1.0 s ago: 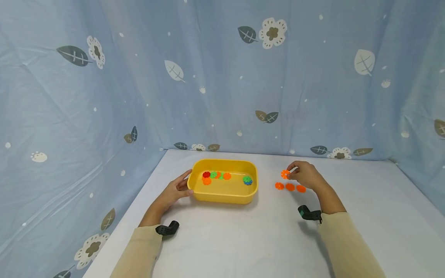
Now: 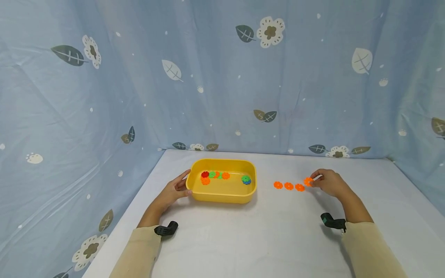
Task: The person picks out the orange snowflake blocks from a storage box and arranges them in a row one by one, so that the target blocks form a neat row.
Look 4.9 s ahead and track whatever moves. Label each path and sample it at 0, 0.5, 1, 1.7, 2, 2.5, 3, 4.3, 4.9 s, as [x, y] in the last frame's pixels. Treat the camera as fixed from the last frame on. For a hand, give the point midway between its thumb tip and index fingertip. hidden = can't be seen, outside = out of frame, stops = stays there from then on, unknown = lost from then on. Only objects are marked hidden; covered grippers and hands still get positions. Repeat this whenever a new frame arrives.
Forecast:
right hand: [311, 183] [314, 187] [316, 189] [318, 192] [319, 189] [305, 178] [285, 171] [237, 171] [226, 177]

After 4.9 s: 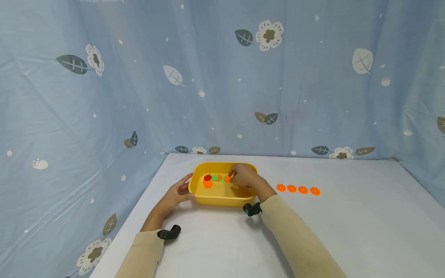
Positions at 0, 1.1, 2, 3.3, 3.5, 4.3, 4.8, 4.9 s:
orange snowflake block: [228, 179] [229, 182] [228, 183] [244, 173] [249, 170] [273, 170] [289, 172] [293, 172]
right hand: [228, 180] [229, 184] [229, 183] [245, 173] [250, 170] [276, 170] [293, 172] [296, 172]

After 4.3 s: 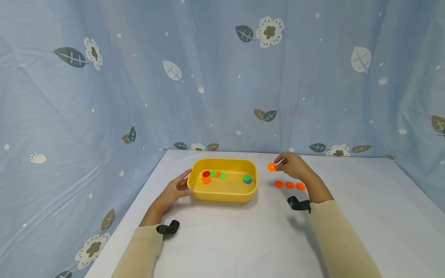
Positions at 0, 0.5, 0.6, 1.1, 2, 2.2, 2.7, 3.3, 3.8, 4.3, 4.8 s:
orange snowflake block: [272, 167] [287, 169] [291, 169] [307, 179] [322, 185] stops
right hand: [275, 167] [291, 169] [294, 169] [311, 179] [328, 186] [329, 188] [328, 190] [326, 191] [314, 183] [289, 172] [267, 168]

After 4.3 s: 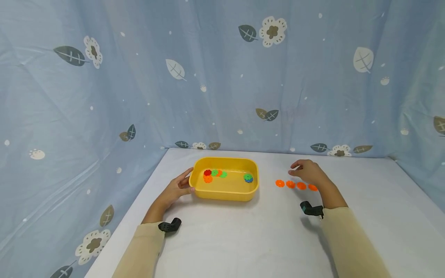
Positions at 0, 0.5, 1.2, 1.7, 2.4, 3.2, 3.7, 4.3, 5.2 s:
right hand: [290, 172] [269, 167] [245, 167] [231, 173] [221, 178] stops

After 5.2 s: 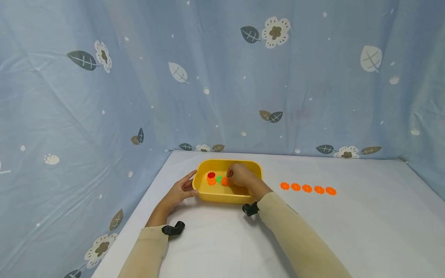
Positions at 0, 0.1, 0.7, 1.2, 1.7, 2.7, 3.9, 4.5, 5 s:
orange snowflake block: [225, 181] [225, 181] [229, 176] [236, 172] [245, 170] [267, 172] [293, 177] [309, 180] [322, 183]
right hand: [226, 181] [226, 181] [231, 175] [237, 173] [246, 170] [270, 172] [296, 177] [313, 180] [328, 183]

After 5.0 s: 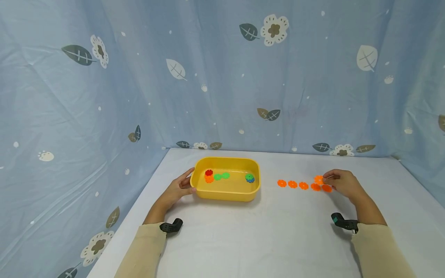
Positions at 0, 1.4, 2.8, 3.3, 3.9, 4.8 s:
orange snowflake block: [319, 180] [338, 188] stops
right hand: [324, 180] [346, 189] [336, 186] [308, 175] [284, 169] [251, 165]

